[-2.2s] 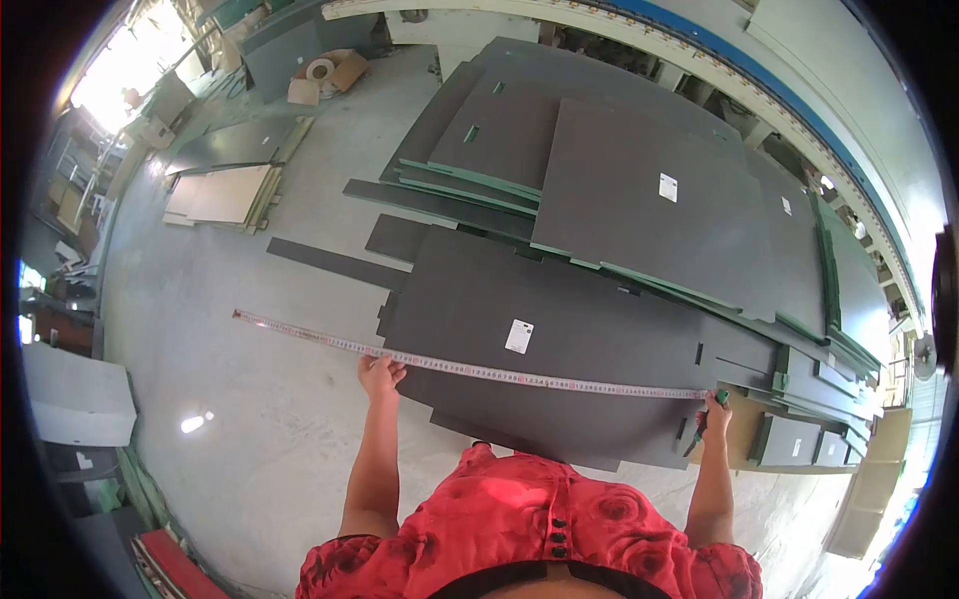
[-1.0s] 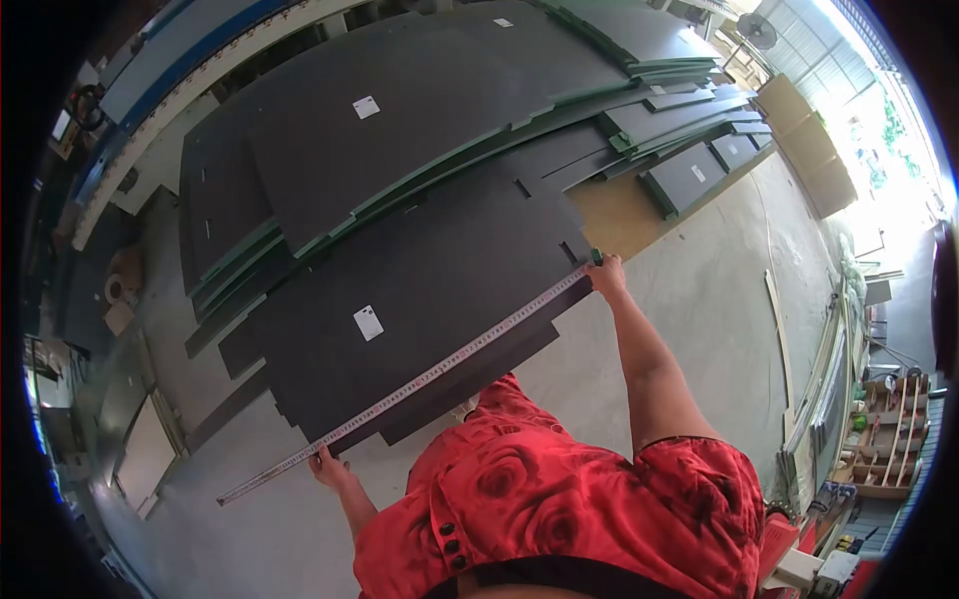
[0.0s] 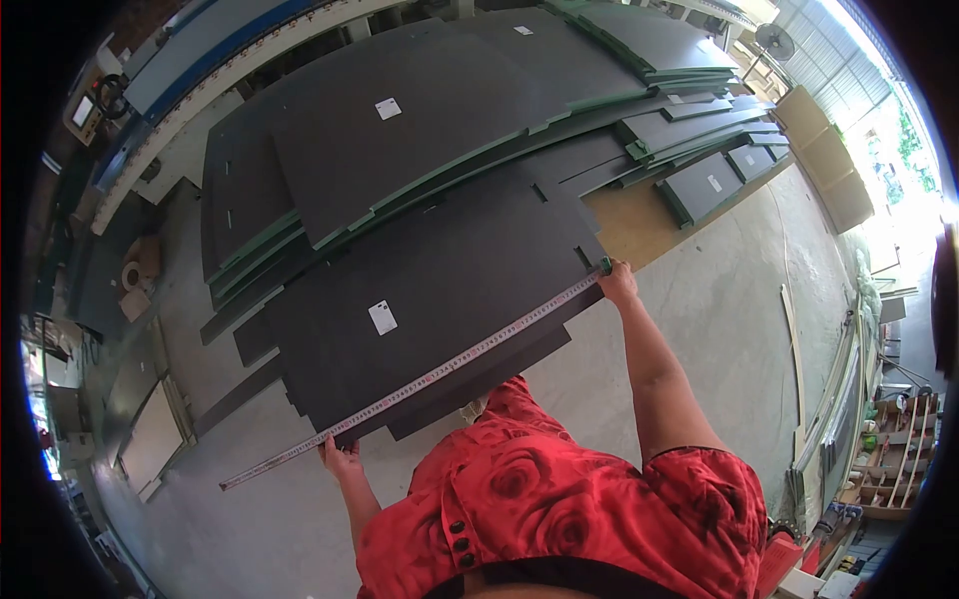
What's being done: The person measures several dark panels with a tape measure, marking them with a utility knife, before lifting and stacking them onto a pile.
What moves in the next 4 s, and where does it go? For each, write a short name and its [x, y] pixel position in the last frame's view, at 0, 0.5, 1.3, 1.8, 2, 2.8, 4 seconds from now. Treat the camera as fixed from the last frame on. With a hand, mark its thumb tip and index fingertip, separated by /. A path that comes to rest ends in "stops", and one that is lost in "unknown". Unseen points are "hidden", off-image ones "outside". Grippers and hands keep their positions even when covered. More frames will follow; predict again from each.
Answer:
white measuring tape strip: [412, 388] [407, 394] [418, 357] [394, 185] [336, 132] [328, 160] [402, 334]
green and black utility knife: [607, 271] [607, 270] [651, 258] [679, 125] [627, 100] [525, 72] [603, 219]
dark panel with central label: [394, 132] [394, 132] [394, 132] [394, 132] [394, 132] [398, 128] [440, 279]
left hand: [327, 434]/[317, 435] [323, 443]/[308, 439] [285, 413]/[293, 400] [236, 303]/[251, 286] [243, 251]/[266, 239] [271, 195]/[293, 186] [305, 412]/[319, 395]
right hand: [600, 275]/[608, 261] [600, 276]/[609, 259] [638, 245]/[641, 244] [668, 110]/[665, 108] [612, 96]/[612, 95] [518, 79]/[526, 78] [587, 218]/[588, 217]

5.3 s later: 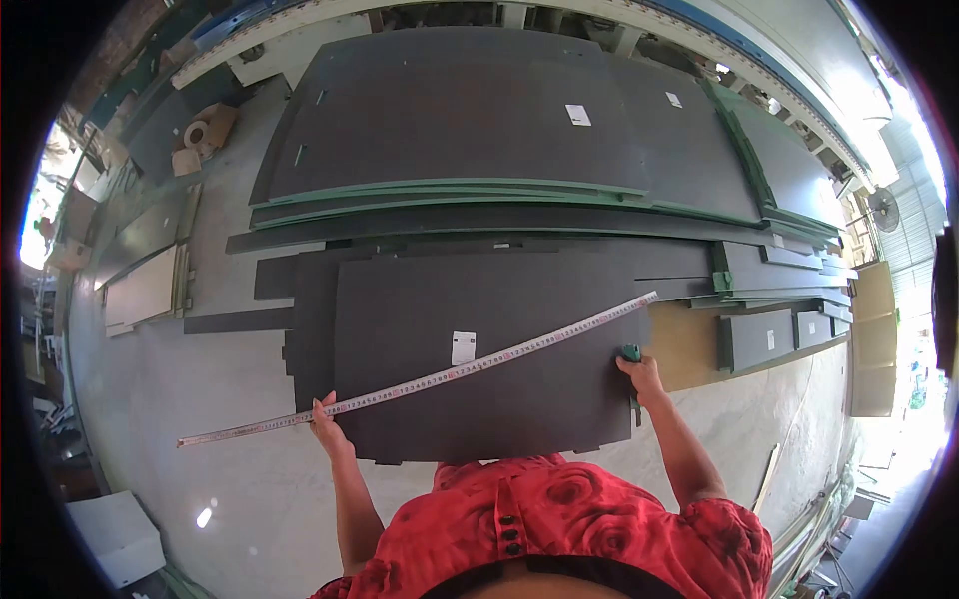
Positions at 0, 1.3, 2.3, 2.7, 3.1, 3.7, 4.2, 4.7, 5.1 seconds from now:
white measuring tape strip: [412, 386] [398, 321] [337, 152] [345, 175] [352, 210] [352, 193] [371, 255] [402, 367] [408, 375]
green and black utility knife: [634, 367] [688, 284] [646, 192] [661, 214] [680, 262] [661, 198] [680, 232] [694, 349] [691, 362]
dark panel with central label: [477, 356] [484, 328] [484, 328] [484, 328] [484, 328] [484, 328] [484, 328] hidden hidden
long dark slotted panel: [465, 132] [465, 132] [443, 134] [450, 150] [456, 183] [455, 193] [468, 245] [487, 341] [492, 354]
left hand: [313, 401]/[332, 393] [260, 332]/[282, 325] [252, 174]/[277, 165] [252, 198]/[273, 190] [243, 231]/[260, 223] [258, 192]/[271, 189] [251, 262]/[265, 261] [266, 367]/[287, 362] [284, 375]/[302, 372]
right hand: [619, 357]/[620, 358] [680, 280]/[682, 275] [631, 182]/[641, 186] [647, 201]/[655, 207] [672, 237]/[676, 245] [645, 189]/[651, 195] [663, 220]/[669, 227] [686, 328]/[688, 336] [681, 341]/[683, 347]

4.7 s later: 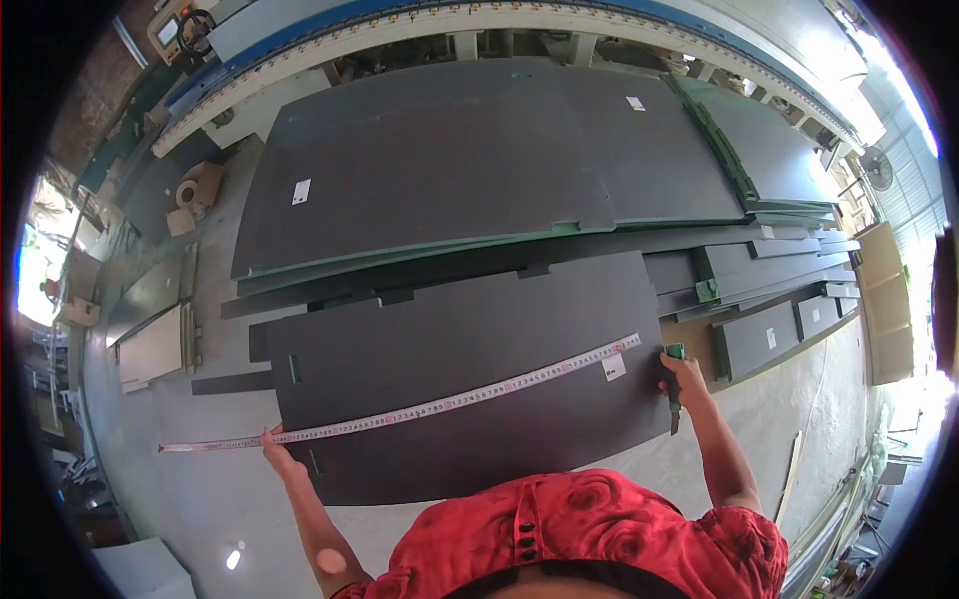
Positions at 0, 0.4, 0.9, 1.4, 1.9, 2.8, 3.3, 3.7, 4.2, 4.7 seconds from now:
white measuring tape strip: [387, 418] [395, 424] [371, 393] [385, 392] [433, 416] [430, 455] [410, 447] [406, 440] [375, 439] [374, 443]
green and black utility knife: [674, 374] [673, 386] [649, 367] [654, 359] [652, 408] [664, 420] [658, 409] [658, 396] stops
long dark slotted panel: [472, 382] [479, 394] [461, 376] [469, 373] [462, 356] stops
left hand: [262, 429]/[281, 422] [280, 433]/[297, 429] [273, 406]/[289, 401] [264, 410]/[279, 402] [279, 443]/[300, 440] [302, 449]/[313, 451] [305, 451]/[304, 451] [307, 445]/[299, 443] [302, 444]/[302, 445] [297, 447]/[300, 448]
right hand: [663, 353]/[666, 361] [660, 367]/[664, 372] [635, 344]/[639, 350] [638, 346]/[644, 354] [668, 372]/[655, 373] [656, 404]/[664, 401] [645, 399]/[653, 397] [642, 395]/[650, 395] stops

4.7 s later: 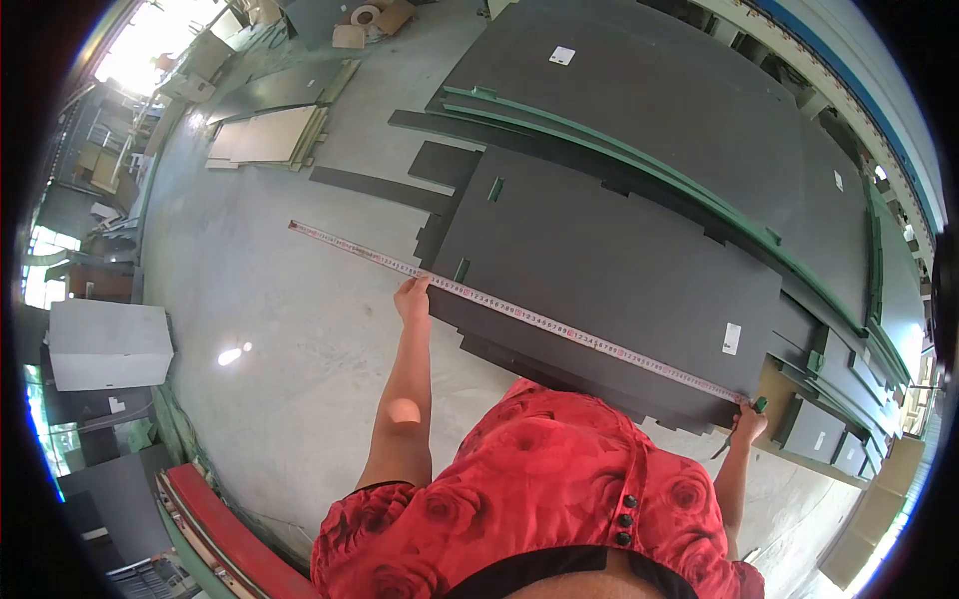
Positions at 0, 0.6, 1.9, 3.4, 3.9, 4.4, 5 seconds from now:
white measuring tape strip: [517, 311] [539, 315] [518, 308] [488, 296] [485, 294] [482, 295] [504, 303]
green and black utility knife: [749, 416] [751, 414] [748, 417] [488, 248] [467, 252] [508, 256] [752, 397]
right hand: [745, 401]/[748, 405] [744, 402]/[748, 409] [746, 401]/[749, 405] [477, 247]/[481, 235] [453, 257]/[456, 240] [508, 243]/[501, 243] [743, 383]/[746, 384]

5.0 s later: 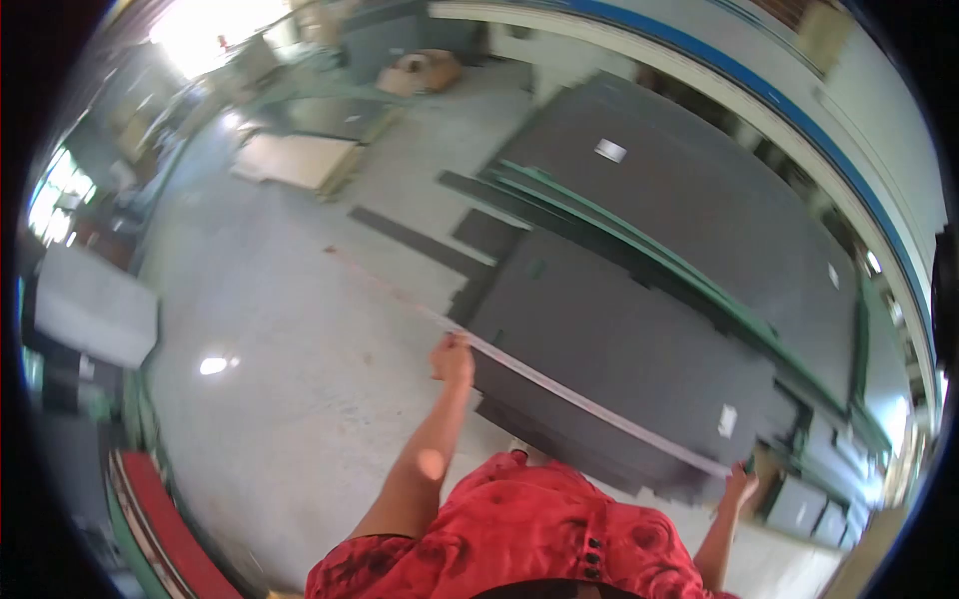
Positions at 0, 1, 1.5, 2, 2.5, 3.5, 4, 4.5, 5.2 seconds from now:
white measuring tape strip: [532, 374] [540, 379] [539, 378] [539, 377] [535, 376] [557, 384] [564, 388] [591, 368] [582, 345]
green and black utility knife: [745, 472] [743, 482] [743, 481] [744, 481] [744, 482] [745, 480] [742, 484] [761, 455] [761, 439]
left hand: [462, 336]/[459, 339] [466, 335]/[463, 338] [468, 333]/[465, 338] [466, 335]/[463, 339] [463, 336]/[461, 339] [459, 332]/[458, 330] [461, 329]/[458, 329] [474, 311]/[470, 311] [481, 297]/[474, 299]
right hand: [737, 459]/[739, 461] [733, 477]/[743, 476] [730, 478]/[740, 476] [732, 478]/[742, 475] [730, 477]/[739, 476] [734, 472]/[743, 473] [733, 476]/[739, 479] [754, 447]/[758, 449] [754, 431]/[759, 435]

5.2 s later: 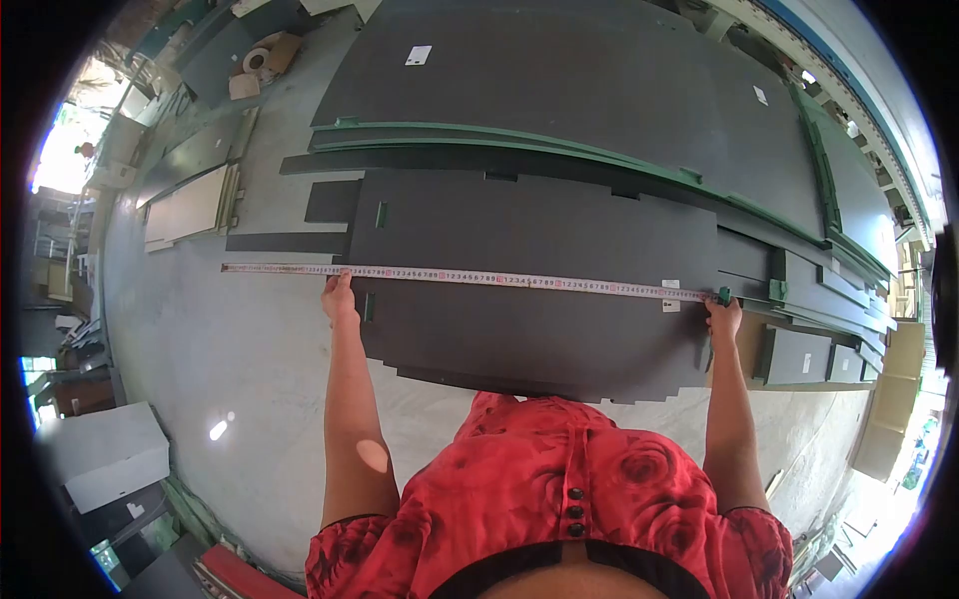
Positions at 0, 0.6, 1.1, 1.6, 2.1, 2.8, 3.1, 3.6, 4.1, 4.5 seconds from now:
white measuring tape strip: [453, 276] [452, 273] [451, 274] [453, 273] [431, 270] [400, 272] [391, 272] [423, 270] [460, 273] [467, 274]
green and black utility knife: [721, 305] [722, 307] [720, 306] [719, 311] [715, 284] [375, 234] [365, 240] [389, 234] [718, 270] [723, 303]
right hand: [709, 299]/[718, 301] [708, 300]/[718, 299] [708, 298]/[719, 297] [708, 299]/[719, 300] [707, 254]/[704, 262] [363, 241]/[366, 225] [354, 246]/[356, 232] [379, 230]/[384, 224] [702, 273]/[705, 272] [710, 297]/[716, 306]

